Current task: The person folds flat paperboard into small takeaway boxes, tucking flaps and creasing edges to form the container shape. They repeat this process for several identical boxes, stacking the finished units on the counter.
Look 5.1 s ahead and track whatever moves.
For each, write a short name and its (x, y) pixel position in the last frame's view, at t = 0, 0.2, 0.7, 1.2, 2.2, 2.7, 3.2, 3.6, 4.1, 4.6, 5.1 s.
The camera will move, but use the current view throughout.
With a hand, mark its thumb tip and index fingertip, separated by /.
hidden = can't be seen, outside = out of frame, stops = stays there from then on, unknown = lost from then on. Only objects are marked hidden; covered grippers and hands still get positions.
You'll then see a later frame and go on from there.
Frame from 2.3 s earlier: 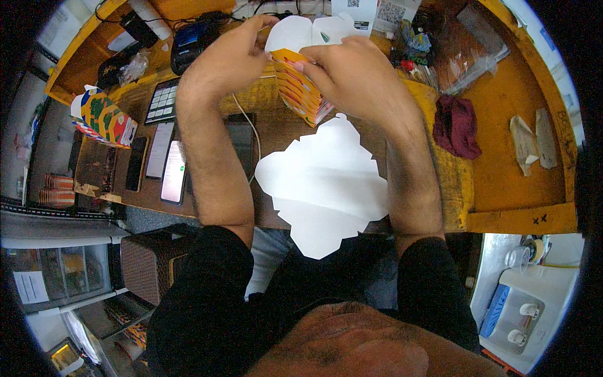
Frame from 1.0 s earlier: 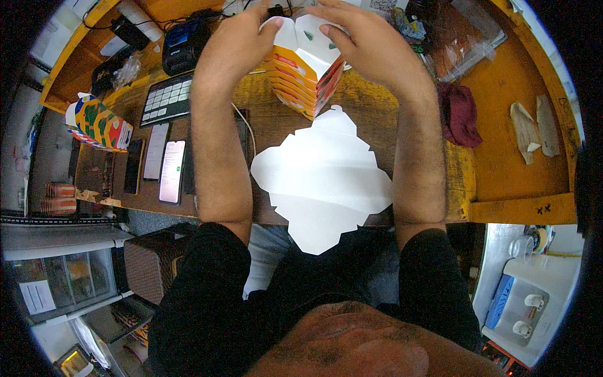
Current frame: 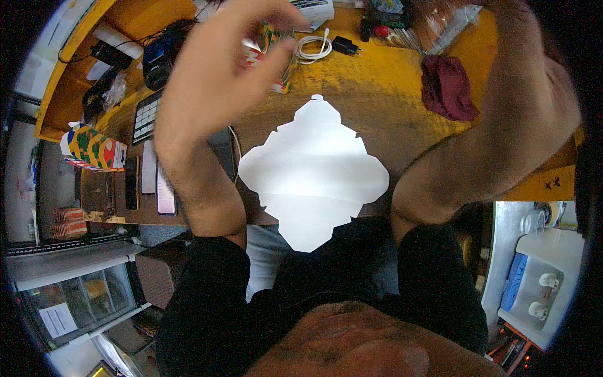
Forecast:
printed paperboard box blank with white inside: (314, 173) (314, 173) (318, 193) (334, 160) (307, 128) outside outside outside outside hidden hidden
left hand: (290, 50)/(293, 20) (332, 111)/(328, 77) (320, 131)/(322, 114) (341, 144)/(358, 99) (325, 56)/(319, 26) outside (386, 172)/outside outside (295, 52)/outside (258, 29)/(238, 10) (270, 10)/outside
right hand: (497, 17)/(504, 1) (514, 36)/(519, 21) unknown

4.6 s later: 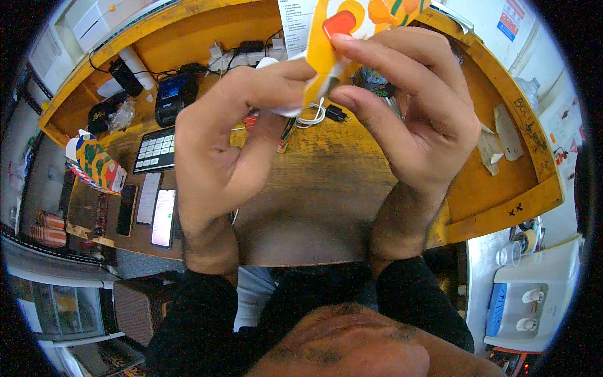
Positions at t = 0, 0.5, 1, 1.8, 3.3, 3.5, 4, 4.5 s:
printed paperboard box blank with white inside: (339, 42) (297, 62) (279, 40) (258, 54) (218, 64) (196, 63) (300, 94) (299, 140)
left hand: (298, 111)/(293, 98) (311, 104)/(286, 65) (299, 100)/(294, 69) (276, 74)/(265, 45) (293, 98)/(260, 36) (289, 90)/(253, 36) (307, 111)/(281, 45) (296, 114)/(282, 70)
right hand: (331, 105)/(336, 46) (368, 100)/(364, 79) (340, 90)/(345, 76) (323, 100)/(337, 88) (340, 57)/(330, 68) (323, 47)/(324, 64) (306, 92)/(320, 27) (314, 97)/(296, 64)

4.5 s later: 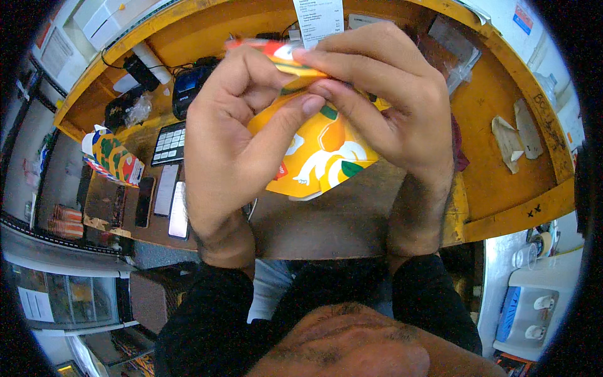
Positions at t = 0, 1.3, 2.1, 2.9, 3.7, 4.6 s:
printed paperboard box blank with white inside: (316, 132) (296, 103) (286, 102) (325, 92) (306, 97) (285, 52)
left hand: (312, 105)/(296, 60) (301, 88)/(280, 35) (289, 102)/(255, 28) (327, 136)/(267, 30) (264, 110)/(281, 31) (304, 124)/(306, 102)
right hand: (330, 88)/(310, 53) (350, 78)/(330, 61) (347, 89)/(327, 48) (350, 101)/outside (332, 137)/(317, 32) (338, 126)/(325, 81)

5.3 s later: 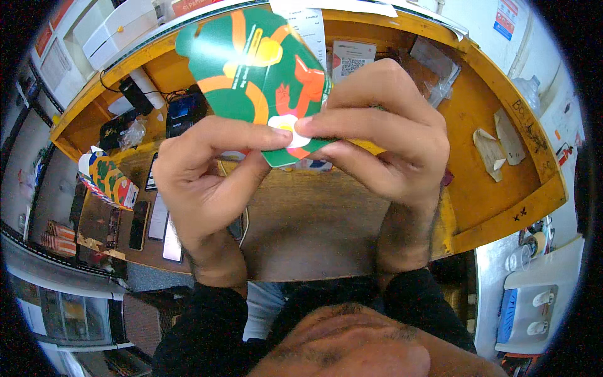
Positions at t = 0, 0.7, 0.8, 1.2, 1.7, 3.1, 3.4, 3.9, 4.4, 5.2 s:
printed paperboard box blank with white inside: (269, 85) (257, 102) (256, 95) (280, 119) (293, 113) (248, 96) (251, 88) (259, 80) (268, 87) (263, 95)
left hand: (264, 152)/(265, 122) (238, 109)/(246, 73) (235, 123)/(239, 79) (258, 171)/(248, 116) (309, 133)/(301, 91) (190, 76)/(232, 50) (237, 82)/(261, 59) (259, 86)/(285, 97) (273, 100)/(300, 111) (225, 84)/(253, 69)
right hand: (325, 146)/(315, 119) (309, 161)/(298, 142) (312, 181)/(309, 139) (324, 117)/(323, 48) (330, 90)/(324, 48) (298, 156)/(270, 136) (294, 169)/(269, 144) (299, 138)/(269, 118) (314, 137)/(284, 114) (303, 134)/(313, 112)

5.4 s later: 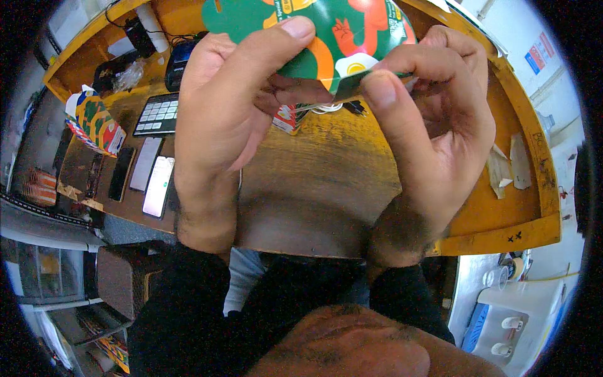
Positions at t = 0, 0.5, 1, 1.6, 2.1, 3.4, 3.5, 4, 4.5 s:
printed paperboard box blank with white inside: (325, 38) (332, 36) (331, 30) (288, 32) (283, 35) (293, 26) (292, 27) (264, 20) (280, 27)
left hand: (281, 25)/(323, 23) (289, 25)/(335, 6) (314, 29)/(341, 1) (206, 3)/outside (194, 10)/outside (258, 28)/outside (294, 37)/outside (322, 68)/(306, 25) (330, 67)/(309, 30)
right hand: (369, 85)/(385, 71) (355, 94)/(375, 80) (370, 73)/(391, 65) (342, 83)/(367, 40) (335, 104)/(341, 68) (342, 61)/(360, 59) (351, 54)/(370, 52) (341, 37)/(378, 24) (343, 33)/(362, 20)

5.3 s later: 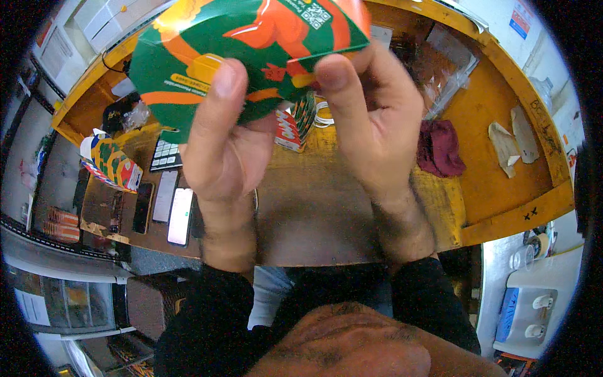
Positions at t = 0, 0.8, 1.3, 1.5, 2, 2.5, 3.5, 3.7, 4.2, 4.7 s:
printed paperboard box blank with white inside: (254, 57) (283, 69) (283, 63) (283, 62) (279, 56) (315, 94) (298, 91) (298, 90) (300, 115) (294, 124)
left hand: (199, 76)/(227, 12) (217, 70)/(262, 38) (292, 92)/(287, 46) (301, 87)/(286, 42) (318, 91)/(306, 50) (330, 135)/(335, 109) (311, 121)/(292, 108) (299, 112)/(279, 92) (314, 115)/(302, 78) (301, 119)/(297, 84)
right hand: (321, 66)/(322, 54) (343, 65)/(340, 85) (368, 57)/(371, 90) (364, 50)/(369, 86) (358, 46)/(370, 64) (328, 116)/(326, 42) (312, 118)/(299, 90) (328, 106)/(317, 83) (362, 62)/(368, 31) (353, 104)/(334, 86)

